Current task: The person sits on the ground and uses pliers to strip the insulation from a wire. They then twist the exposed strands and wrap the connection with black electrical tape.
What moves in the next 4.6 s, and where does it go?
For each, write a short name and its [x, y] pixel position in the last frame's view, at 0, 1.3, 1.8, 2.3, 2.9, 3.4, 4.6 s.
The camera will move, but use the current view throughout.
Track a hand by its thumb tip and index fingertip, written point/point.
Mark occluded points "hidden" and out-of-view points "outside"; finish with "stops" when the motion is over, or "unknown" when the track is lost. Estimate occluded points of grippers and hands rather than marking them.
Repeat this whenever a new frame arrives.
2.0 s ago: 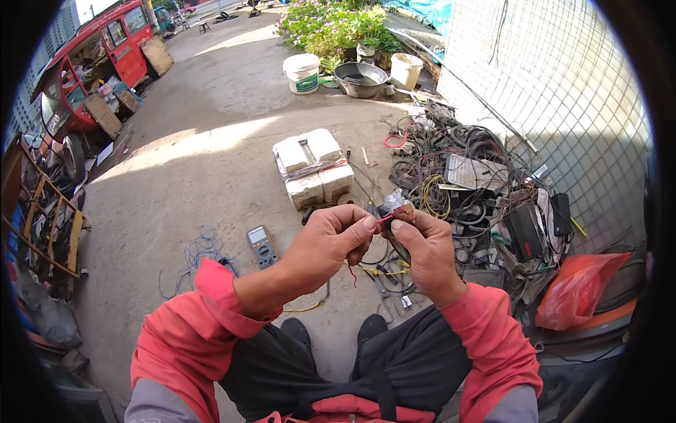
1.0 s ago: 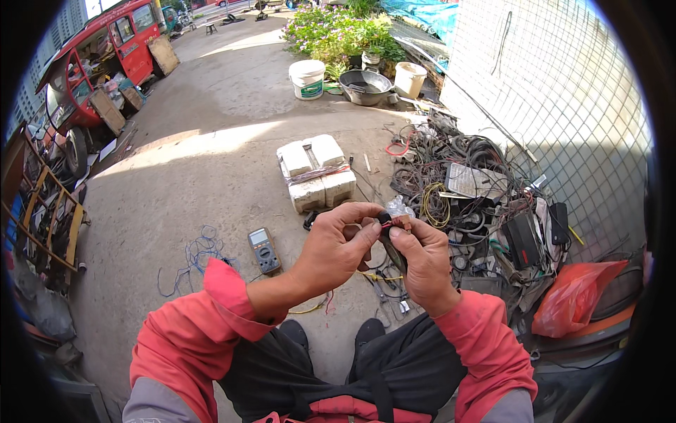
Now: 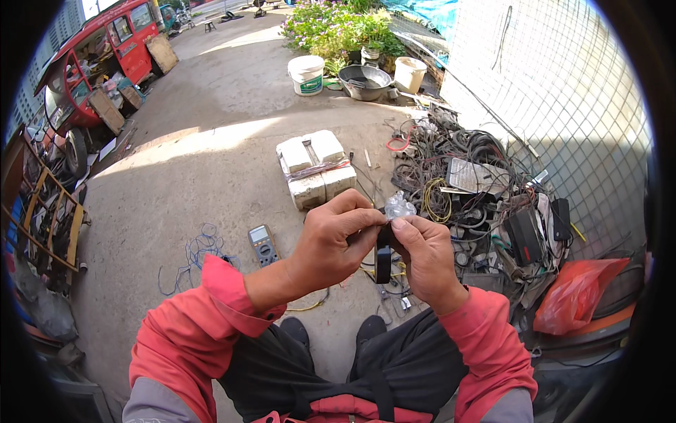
left hand: [377, 228]/[384, 220] [369, 240]/[384, 231] [375, 234]/[377, 230] [374, 227]/[374, 228] stops

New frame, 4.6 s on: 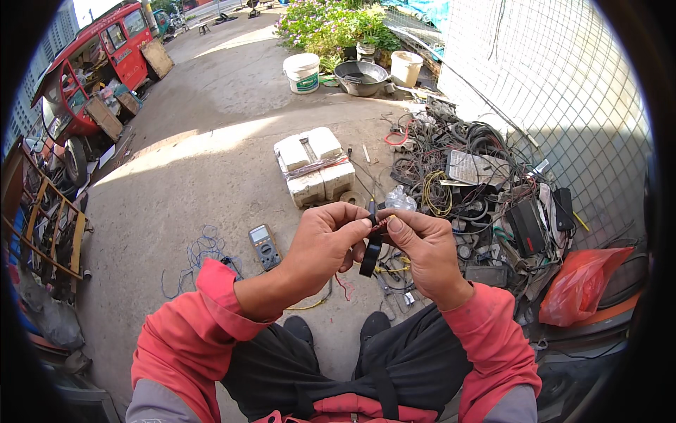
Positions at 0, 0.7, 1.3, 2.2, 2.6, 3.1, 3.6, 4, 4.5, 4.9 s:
black electrical tape roll: [371, 256] [371, 256] [373, 258] [364, 263] [364, 268] [382, 269] [384, 269] [357, 236] [345, 217] [350, 216]
spliced red, black and yellow wires: [379, 224] [380, 224] [384, 221] [378, 228] [378, 230] [373, 230] [391, 224] [379, 232] [370, 244] [368, 247]
left hand: [368, 222]/[372, 224] [373, 225]/[377, 222] [376, 234]/[380, 225] [375, 236]/[371, 227] [373, 238]/[369, 225] [365, 252]/[386, 226] [376, 265]/[391, 238] [374, 226]/[369, 223] [358, 201]/[361, 227] [357, 209]/[361, 229]
right hand: [391, 222]/[378, 216] [389, 222]/[379, 219] [393, 220]/[380, 218] [385, 228]/[378, 228] [384, 231]/[380, 234] [390, 220]/[385, 227] [389, 223]/[384, 231] [385, 231]/[377, 237] [376, 244]/[371, 243] [377, 244]/[374, 246]

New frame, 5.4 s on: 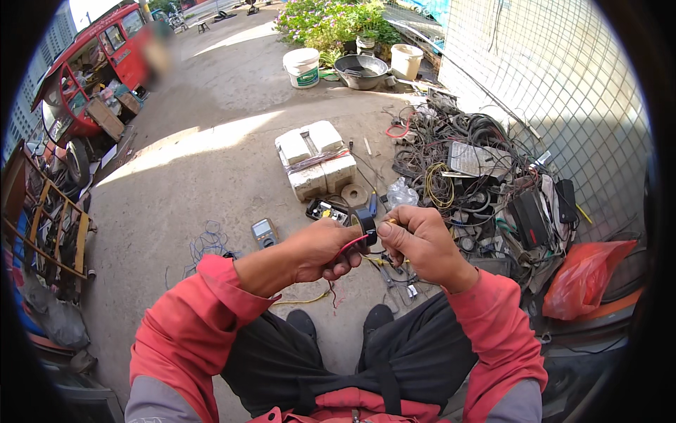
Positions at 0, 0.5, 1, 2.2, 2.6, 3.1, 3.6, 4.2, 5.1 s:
black electrical tape roll: [362, 226] [376, 210] [369, 238] [372, 254] [382, 232] [384, 218] [369, 215] [359, 207] [357, 212]
spliced red, black and yellow wires: [368, 237] [376, 223] [374, 224] [366, 219] [366, 220] [367, 226] [378, 236] [376, 230] [382, 222]
left hand: [365, 230]/[365, 251] [370, 230]/[372, 217] [364, 229]/[363, 226] [364, 218]/[364, 225] [359, 226]/[363, 220] [363, 237]/[365, 229] [379, 250]/[373, 192] [367, 213]/[371, 214] [369, 206]/[356, 201]
right hand: [381, 226]/[382, 239] [384, 217]/[386, 236] [381, 228]/[376, 234] [385, 238]/[372, 224] [384, 226]/[381, 212] [383, 217]/[381, 221] [383, 219]/[374, 230] [382, 229]/[378, 245] [385, 223]/[376, 236]

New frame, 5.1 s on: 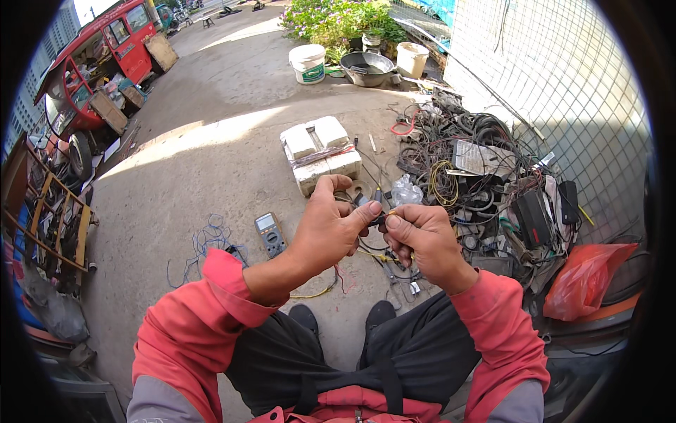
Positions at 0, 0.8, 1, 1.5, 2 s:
black electrical tape roll: [359, 206] [368, 230] [367, 232] [367, 241] [371, 233]
left hand: [371, 199]/[358, 195] [369, 217]/[371, 210] [367, 218]/[367, 211] [367, 221]/[366, 215] [373, 218]/[372, 212]

